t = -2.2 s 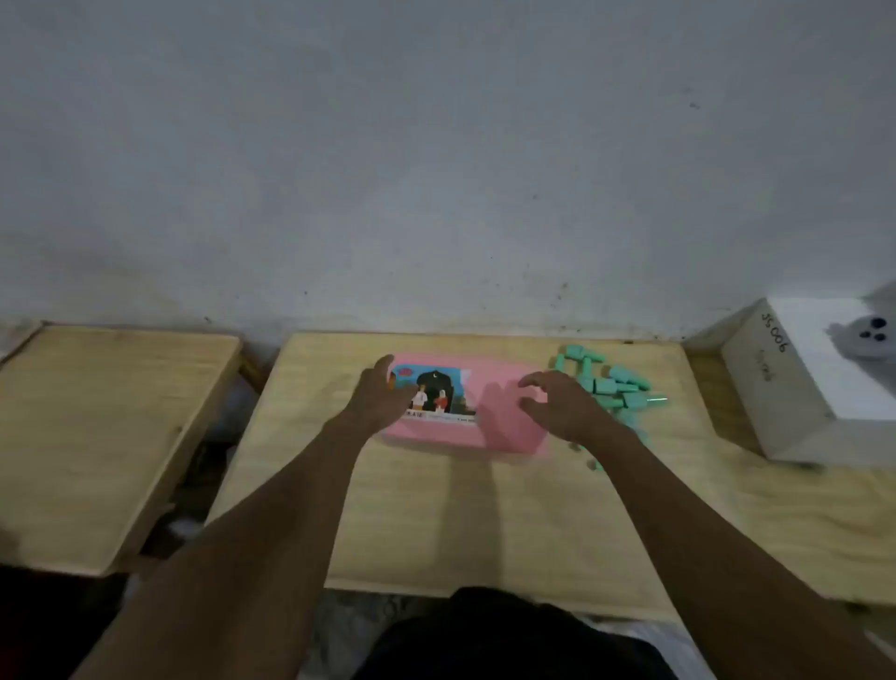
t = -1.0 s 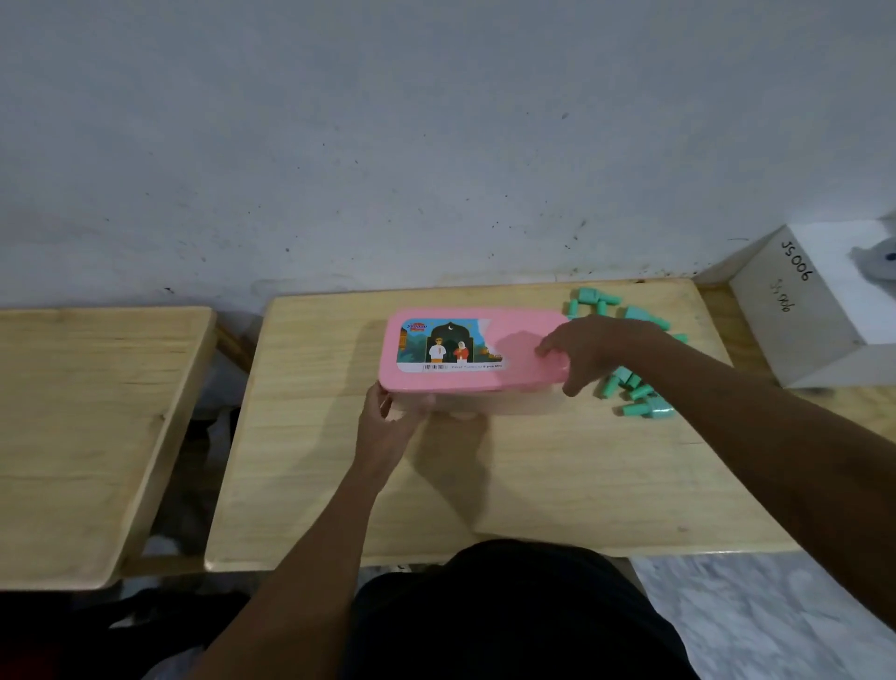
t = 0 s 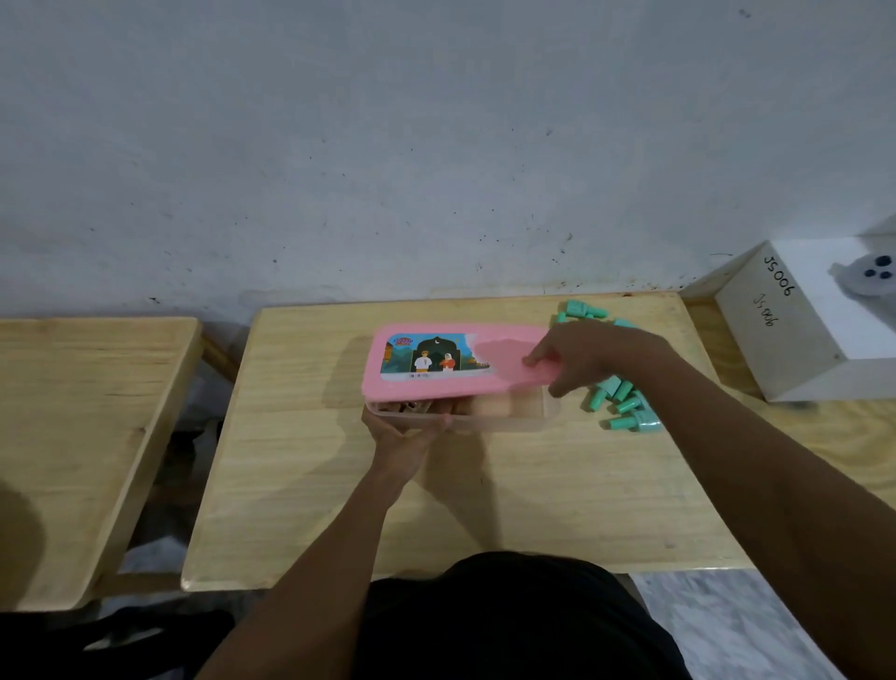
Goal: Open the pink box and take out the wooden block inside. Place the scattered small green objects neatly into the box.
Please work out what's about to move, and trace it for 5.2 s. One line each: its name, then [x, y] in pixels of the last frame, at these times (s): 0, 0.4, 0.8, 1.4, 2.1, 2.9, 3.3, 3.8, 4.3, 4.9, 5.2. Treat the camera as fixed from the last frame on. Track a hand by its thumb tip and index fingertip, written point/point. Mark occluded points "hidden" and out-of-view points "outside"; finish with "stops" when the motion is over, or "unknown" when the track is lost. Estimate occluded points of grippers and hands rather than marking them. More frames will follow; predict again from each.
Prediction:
pink box lid with picture sticker: [463, 362] [468, 309] [385, 339] [311, 404] [325, 420] stops
bunch of wooden blocks: [417, 408] [417, 408] [417, 408] [417, 408] [423, 376] [413, 384] stops
small green bottle: [637, 422] [637, 422] [637, 422] [637, 422] [637, 422] [637, 422] [639, 418] [632, 430] [634, 410] [558, 346] [548, 353]
small green bottle: [603, 393] [603, 393] [603, 393] [603, 393] [603, 393] [603, 393] [603, 393] [611, 387] [597, 378] [498, 338] [508, 352]
left hand: [450, 418]/[385, 397] [451, 418]/[383, 397] [339, 330]/[362, 346] [259, 393]/[255, 403] [379, 383]/[379, 388] [584, 385]/[586, 380] [617, 417]/[597, 380] [595, 392]/[601, 384] [600, 353]/[597, 356] [493, 321]/[488, 317] [509, 336]/[502, 330]
right hand: [550, 389]/[518, 357] [526, 293]/[519, 285] [410, 373]/[393, 351] [452, 402]/[453, 384] [456, 388]/[453, 396] [640, 412]/[639, 398] [644, 431]/[646, 409] [628, 434]/[632, 416] [643, 400]/[641, 401] [541, 342]/[552, 336] [540, 357]/[546, 349]

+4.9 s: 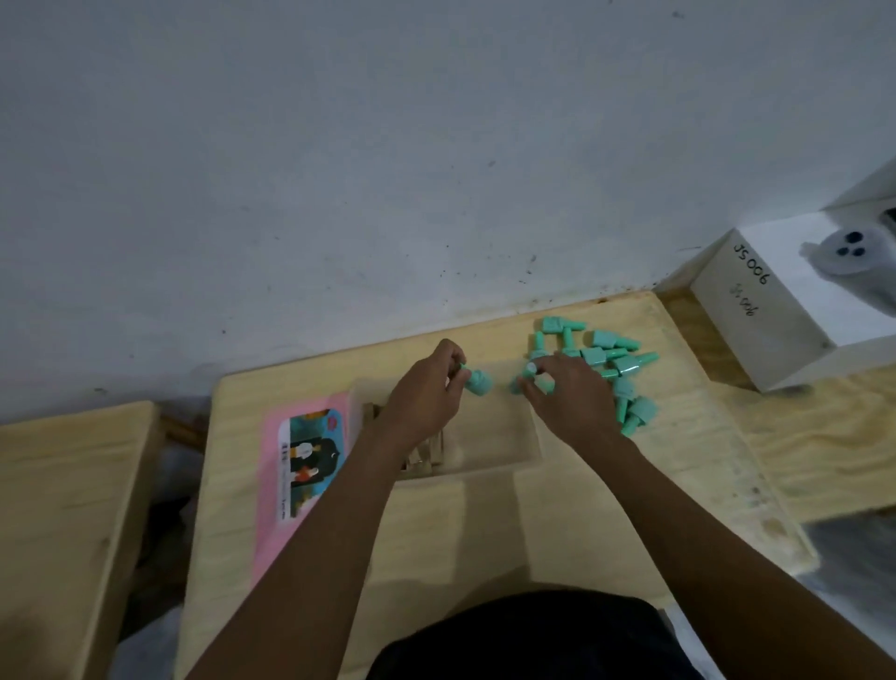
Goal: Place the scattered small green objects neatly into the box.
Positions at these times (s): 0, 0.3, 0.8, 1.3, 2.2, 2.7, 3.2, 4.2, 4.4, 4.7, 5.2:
small green bottle: [539, 379] [530, 381] [526, 383] [534, 379] [519, 381] stops
small green bottle: [475, 380] [488, 390] [500, 388] [512, 386] [498, 382] stops
small green bottle: [638, 414] [638, 414] [638, 414] [638, 414] [643, 410] [682, 393] [688, 369] [535, 375] [528, 389] stops
small green bottle: [623, 395] [623, 395] [623, 395] [623, 395] [623, 395] [618, 392] [634, 379] [491, 393] [491, 399] [494, 396] [496, 392]
left hand: [466, 367]/[460, 363] [486, 376]/[478, 370] [497, 376]/[497, 367] [500, 376]/[500, 367] [617, 399]/[613, 399] [615, 403]/[604, 404] [624, 378]/[620, 374] [491, 385]/[491, 375] [491, 391]/[491, 380] [498, 391]/[498, 378] [498, 387]/[500, 375]
right hand: [521, 377]/[532, 367] [522, 388]/[528, 377] [522, 385]/[527, 371] [528, 378]/[531, 361] [629, 420]/[644, 435] [703, 395]/[692, 408] [712, 374]/[697, 378] [524, 366]/[538, 377] [523, 385]/[536, 388] [526, 402]/[533, 390] [524, 393]/[532, 383]

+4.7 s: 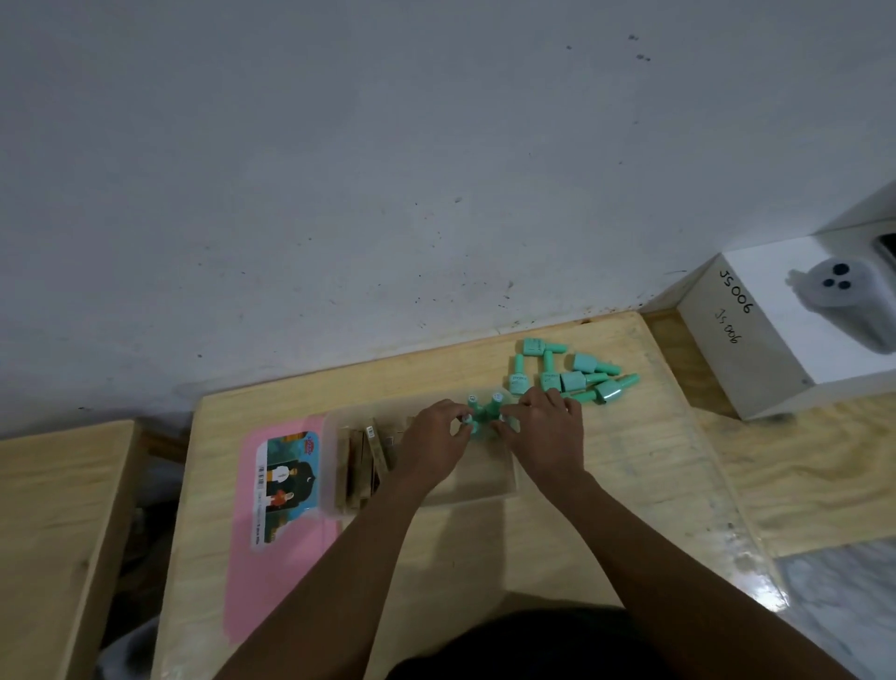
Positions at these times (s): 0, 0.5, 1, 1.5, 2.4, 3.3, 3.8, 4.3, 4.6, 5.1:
small green bottle: [615, 388] [615, 388] [615, 388] [615, 388] [611, 391] [600, 408] [500, 432] stops
small green bottle: hidden hidden hidden hidden [547, 421] [550, 385] [473, 430] stops
left hand: [471, 421]/[473, 406] [472, 416]/[476, 402] [475, 417]/[477, 401] [475, 418]/[475, 399] [533, 406]/[531, 395] [541, 383]/[535, 374] [469, 420]/[468, 412] [474, 442]/[473, 435] [481, 440]/[480, 427] [482, 436]/[477, 424]
right hand: [500, 431]/[508, 418] [499, 422]/[508, 411] [498, 423]/[508, 411] [521, 422]/[523, 409] [630, 392]/[619, 376] [621, 386]/[618, 408] [497, 436]/[513, 437] [502, 441]/[510, 430] [505, 428]/[505, 414] [502, 427]/[500, 407]

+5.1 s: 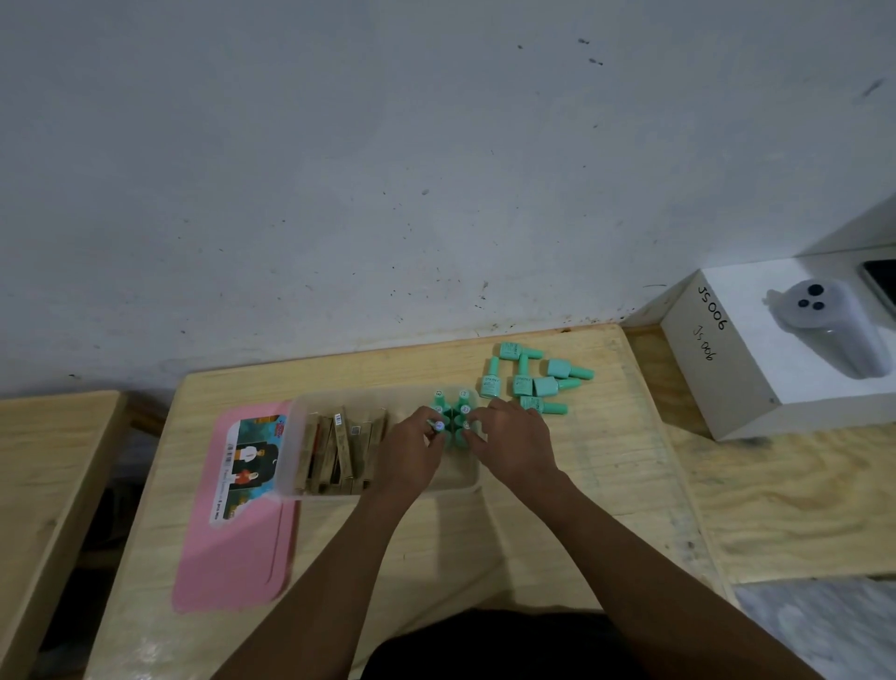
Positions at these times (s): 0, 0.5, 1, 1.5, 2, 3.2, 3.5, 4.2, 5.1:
small green bottle: [540, 405] [540, 405] [541, 406] [555, 393] [494, 416] [459, 443] [462, 446] hidden hidden
small green bottle: [491, 380] [491, 380] [491, 370] [510, 370] [460, 364] [441, 444] [441, 443] hidden hidden
left hand: [444, 431]/[441, 419] [480, 392]/[478, 383] [502, 372]/[482, 367] [518, 372]/[508, 367] [464, 354]/[458, 356] [449, 455]/[444, 446] [445, 455]/[442, 444] [498, 376]/[488, 377] [524, 365]/[512, 362]
right hand: [464, 423]/[466, 404] [568, 420]/[568, 402] [553, 416]/[557, 409] [566, 397]/[567, 385] [510, 407]/[512, 386] [470, 447]/[462, 431] [469, 449]/[461, 436] [600, 399]/[594, 383] [588, 371]/[585, 361]

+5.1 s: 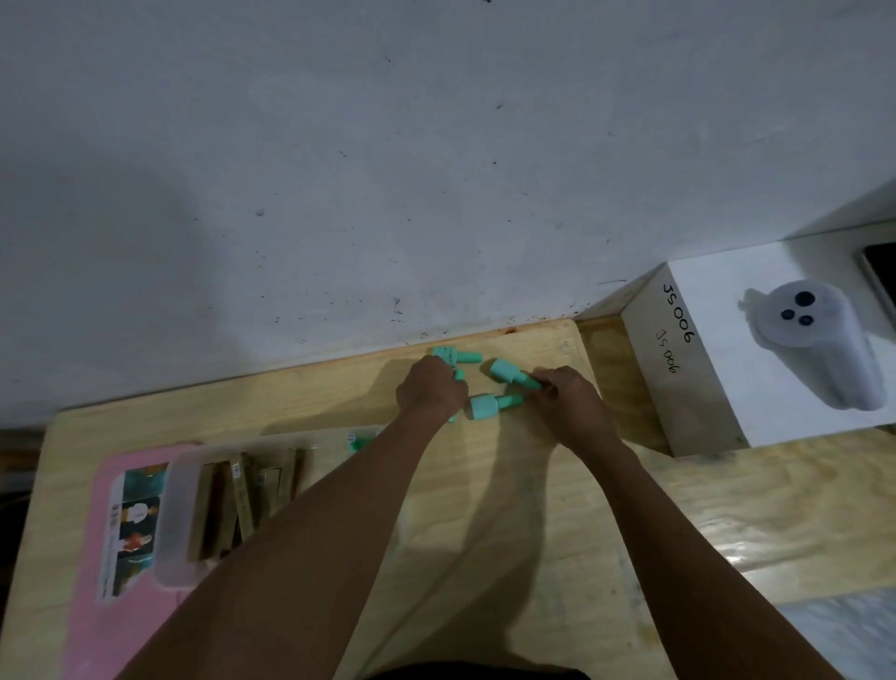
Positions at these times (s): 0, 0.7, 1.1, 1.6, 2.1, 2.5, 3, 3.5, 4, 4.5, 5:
small green bottle: [514, 374] [416, 482] [368, 542] [375, 525] stops
small green bottle: [456, 379] [359, 435] [308, 527] [335, 533] [349, 523] [351, 522] hidden hidden hidden [353, 524] [353, 524]
small green bottle: [491, 405] [491, 405] [491, 405] [491, 405] [491, 405] [491, 405] [491, 405] [493, 407] [490, 403] [510, 409] [424, 484]
small green bottle: [452, 356] [452, 356] [452, 356] [452, 356] [452, 356] [452, 356] [452, 356] [452, 356] [461, 361] [447, 352] [359, 456]
left hand: [461, 379]/[449, 373] [368, 416]/[355, 407] [317, 503]/[301, 498] [345, 540]/[333, 531] [357, 533]/[352, 521] [362, 530]/[353, 519] [368, 496]/[357, 501] [456, 392]/[443, 355] [448, 369]/[444, 350] [446, 364]/[447, 349] [359, 453]/[371, 449]
right hand: [534, 386]/[531, 371] [426, 455]/[430, 456] [369, 527]/[384, 513] [371, 526]/[386, 505] [380, 520]/[392, 502] [373, 525]/[386, 500] [500, 450]/[497, 430] [527, 418]/[511, 384] [505, 406]/[505, 394] [535, 388]/[529, 408] [447, 446]/[445, 470]

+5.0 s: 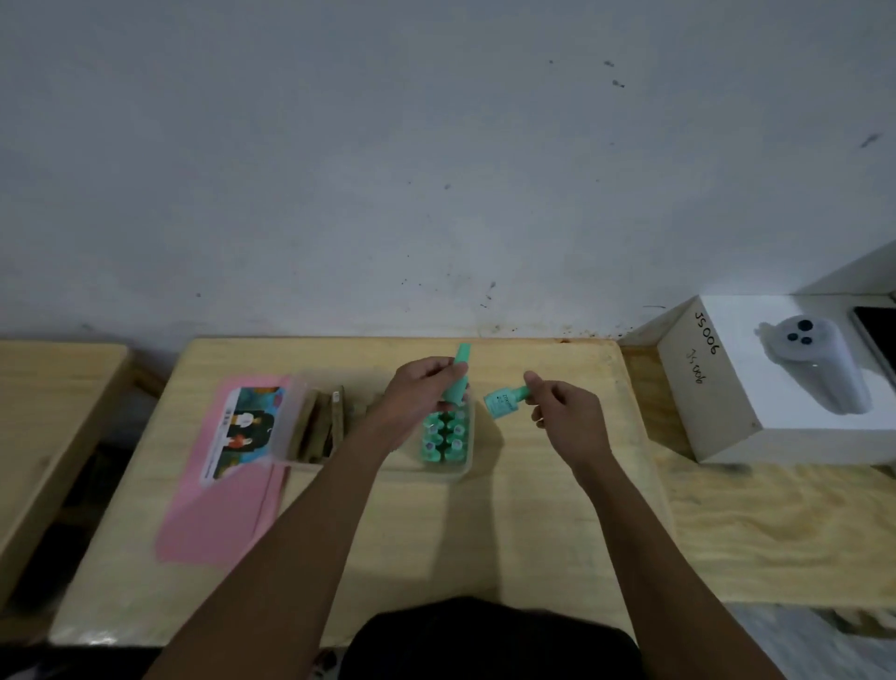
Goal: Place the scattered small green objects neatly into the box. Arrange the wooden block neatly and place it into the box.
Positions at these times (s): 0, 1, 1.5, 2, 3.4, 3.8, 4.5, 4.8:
small green bottle: [507, 401] [449, 453] [457, 456] [452, 458] [447, 462] stops
small green bottle: [458, 376] [422, 442] [428, 451] [424, 458] [429, 465] stops
left hand: [465, 366]/[469, 371] [426, 449]/[423, 446] [434, 460]/[431, 449] [421, 454]/[425, 438] [395, 473]/[392, 471] [304, 414]/[297, 403] [271, 437]/[273, 443] [275, 434]/[281, 438]
right hand: [531, 370]/[522, 397] [450, 450]/[462, 452] [457, 449]/[464, 441] [456, 452]/[458, 448] [438, 472]/[443, 462] [430, 425]/[434, 430] [288, 447]/[302, 446] [291, 440]/[305, 443]

